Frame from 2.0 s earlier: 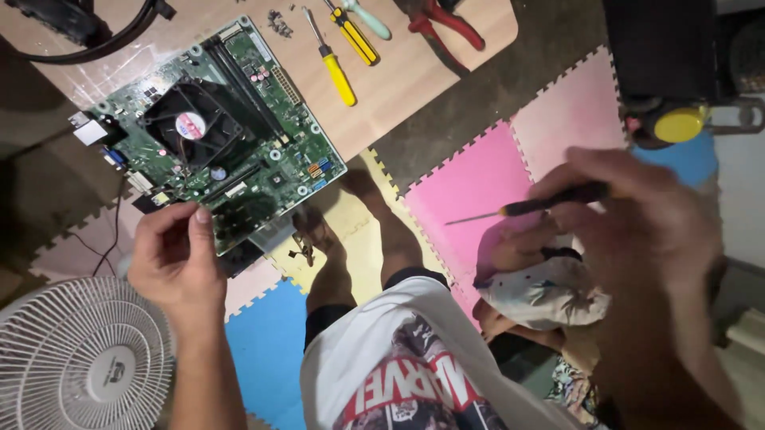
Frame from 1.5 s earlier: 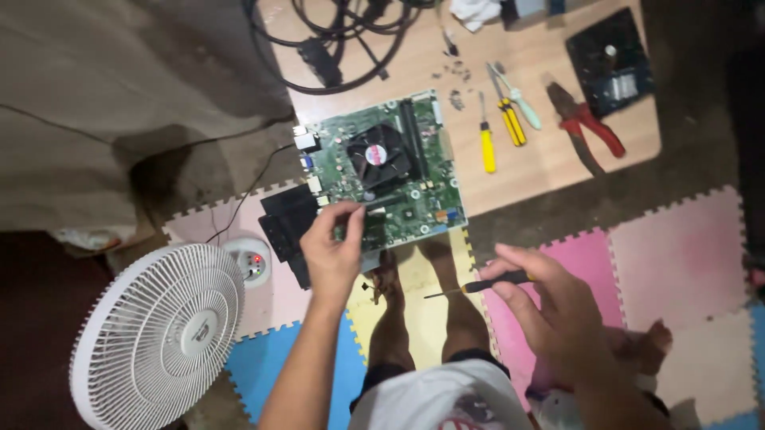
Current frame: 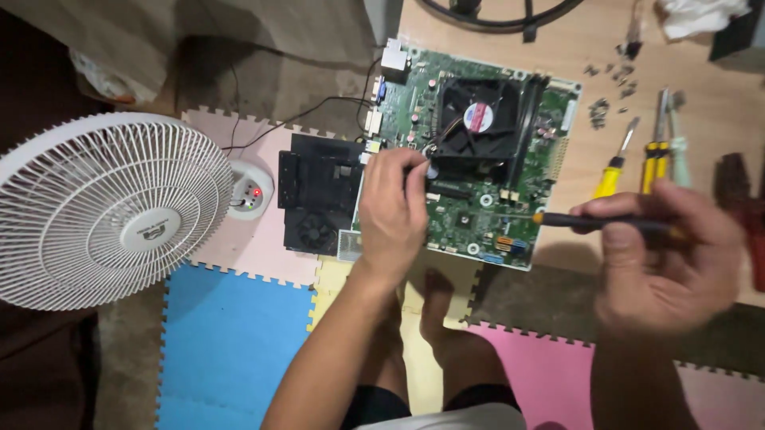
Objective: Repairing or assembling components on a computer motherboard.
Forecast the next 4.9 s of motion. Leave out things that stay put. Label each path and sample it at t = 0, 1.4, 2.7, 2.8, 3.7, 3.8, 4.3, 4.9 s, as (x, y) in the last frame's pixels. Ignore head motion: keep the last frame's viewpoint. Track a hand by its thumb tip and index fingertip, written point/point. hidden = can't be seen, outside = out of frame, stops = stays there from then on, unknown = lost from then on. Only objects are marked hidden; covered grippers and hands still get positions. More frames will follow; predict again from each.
black and orange precision screwdriver: (586, 222) (629, 265) (472, 129) (472, 129) (474, 112) (477, 111) (457, 122) (387, 119)
left hand: (420, 166)/(418, 159) (429, 165)/(424, 158) (409, 157)/(401, 151) (410, 155)/(401, 150) (414, 149)/(404, 148) (416, 149)/(406, 148) (427, 148)/(408, 145) (429, 147)/(418, 140)
right hand: (616, 218)/(660, 195) (668, 269)/(714, 256) (493, 138)/(496, 95) (496, 133)/(498, 84) (498, 101)/(500, 48) (502, 90)/(513, 45) (483, 115)/(460, 83) (422, 140)/(372, 112)

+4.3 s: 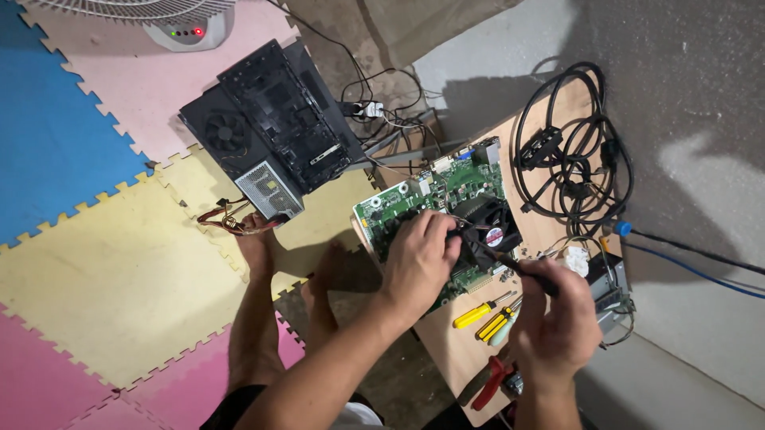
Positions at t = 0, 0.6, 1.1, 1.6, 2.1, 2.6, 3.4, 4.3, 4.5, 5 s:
black and orange precision screwdriver: (516, 268) (511, 246) (487, 246) (472, 228) (497, 234) (458, 222) (453, 234) (435, 228) (440, 228) (448, 233)
black CPU cooling fan: (494, 236) (494, 236) (494, 236) (494, 236) (494, 236) (494, 236) (466, 226) (464, 227) (461, 224) (455, 218)
left hand: (456, 240)/(450, 228) (454, 237)/(453, 227) (439, 238)/(428, 227) (425, 251)/(390, 215) (420, 250)/(402, 217) (432, 253)/(416, 222) (438, 236)/(414, 217) (437, 233)/(426, 206) (436, 231)/(424, 205) (434, 226)/(424, 206)
right hand: (528, 275)/(549, 262) (515, 276)/(512, 238) (498, 254)/(503, 235) (495, 240)/(487, 212) (523, 238)/(516, 234) (469, 237)/(468, 206) (499, 267)/(460, 231) (467, 267)/(431, 223) (448, 242)/(440, 228) (467, 251)/(459, 231)

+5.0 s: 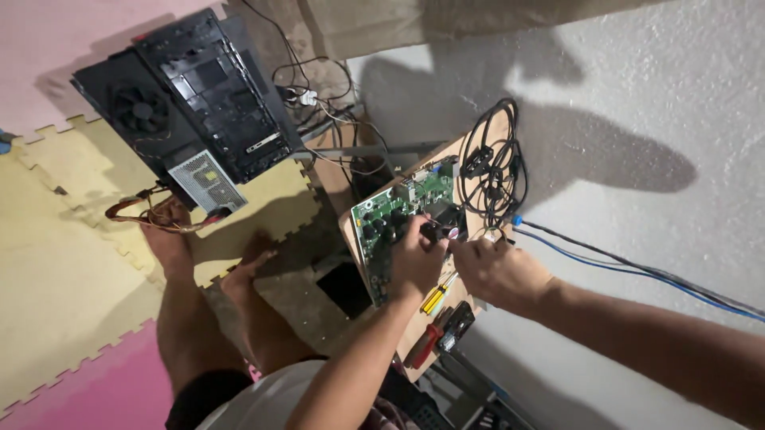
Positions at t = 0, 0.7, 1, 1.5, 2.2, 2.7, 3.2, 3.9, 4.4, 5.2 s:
black and orange precision screwdriver: (455, 247) (470, 250) (502, 268) (474, 246) (610, 321) (659, 410) (529, 384) (476, 340) (491, 341) (501, 340)
black CPU cooling fan: (451, 232) (452, 233) (451, 242) (462, 250) (480, 274) stops
left hand: (443, 240)/(430, 221) (444, 236)/(433, 216) (447, 252)/(432, 226) (442, 248)/(455, 229) (431, 266)/(426, 266) (498, 313)/(509, 297) (513, 289)/(527, 274) (504, 313)/(504, 307) (472, 291)/(475, 289) (471, 302)/(470, 303)
right hand: (472, 263)/(465, 246) (469, 244)/(454, 242) (504, 278)/(495, 263) (443, 269)/(488, 235) (619, 330)/(605, 344) (660, 420)/(652, 421) (533, 368)/(530, 366) (479, 356)/(470, 340) (493, 355)/(491, 334) (506, 351)/(500, 336)

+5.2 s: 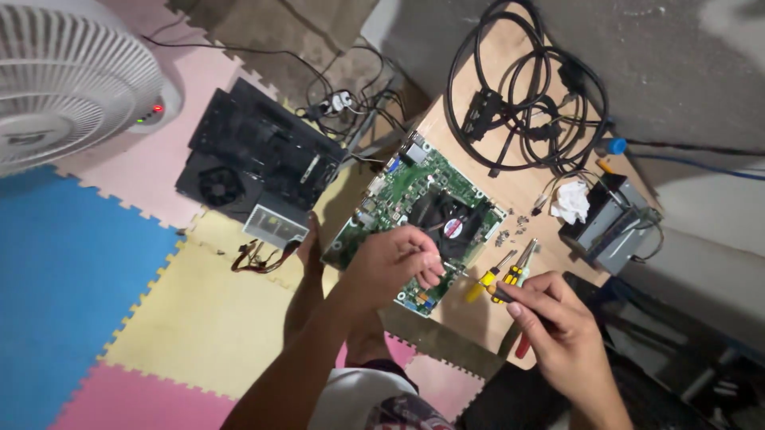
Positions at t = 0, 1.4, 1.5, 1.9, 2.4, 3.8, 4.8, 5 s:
black and orange precision screwdriver: (502, 295) (480, 203) (480, 202) (477, 202) (456, 213) (458, 212) stops
black CPU cooling fan: (453, 228) (463, 230) (463, 228) (462, 227) (440, 233) (444, 233) (440, 225) (442, 217)
left hand: (430, 257)/(432, 259) (438, 176)/(435, 179) (438, 175)/(434, 177) (437, 180)/(436, 178) (423, 184)/(422, 179) (432, 187)/(430, 182) (416, 189)/(418, 185) (409, 194)/(420, 182)
right hand: (512, 308)/(501, 289) (457, 247)/(486, 186) (458, 247)/(485, 185) (459, 246)/(480, 184) (451, 259)/(467, 192) (456, 255)/(467, 193) (439, 257)/(461, 192) (437, 252)/(464, 184)

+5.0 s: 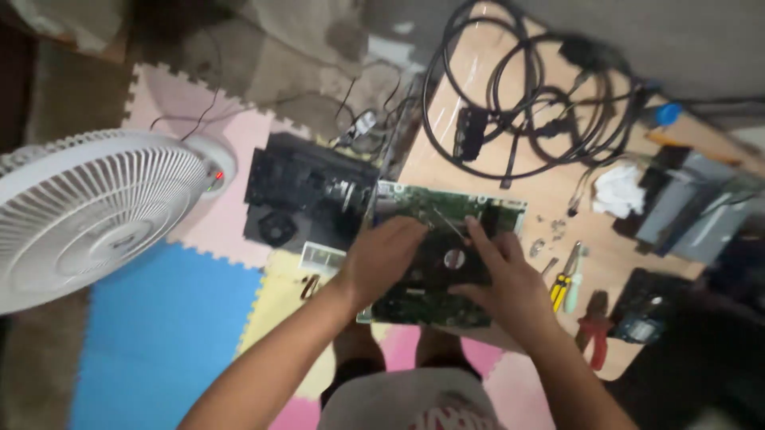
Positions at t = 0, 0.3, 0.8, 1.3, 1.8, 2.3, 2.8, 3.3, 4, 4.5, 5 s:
black and orange precision screwdriver: (470, 244) (469, 246) (483, 280) (453, 250) (455, 246) (450, 254) (438, 256) (433, 253) (436, 243) stops
black CPU cooling fan: (454, 258) (441, 257) (441, 257) (441, 257) (441, 257) (441, 257) (441, 257) (441, 257) (441, 257) (425, 253) (428, 248)
left hand: (415, 240)/(423, 228) (416, 240)/(417, 226) (414, 234)/(417, 228) (426, 229)/(423, 224) (418, 234)/(418, 232) (419, 235)/(425, 229) (422, 233)/(420, 225) (428, 231)/(423, 221) (434, 213)/(434, 208) (449, 231)/(409, 217) (440, 228)/(419, 221)
right hand: (455, 293)/(473, 221) (458, 282)/(479, 228) (493, 305)/(488, 276) (474, 270)/(456, 249) (479, 272)/(453, 245) (473, 285)/(452, 257) (452, 283)/(441, 249) (438, 265)/(441, 253) (453, 264)/(444, 247) (447, 262)/(440, 245) (453, 266)/(444, 243)

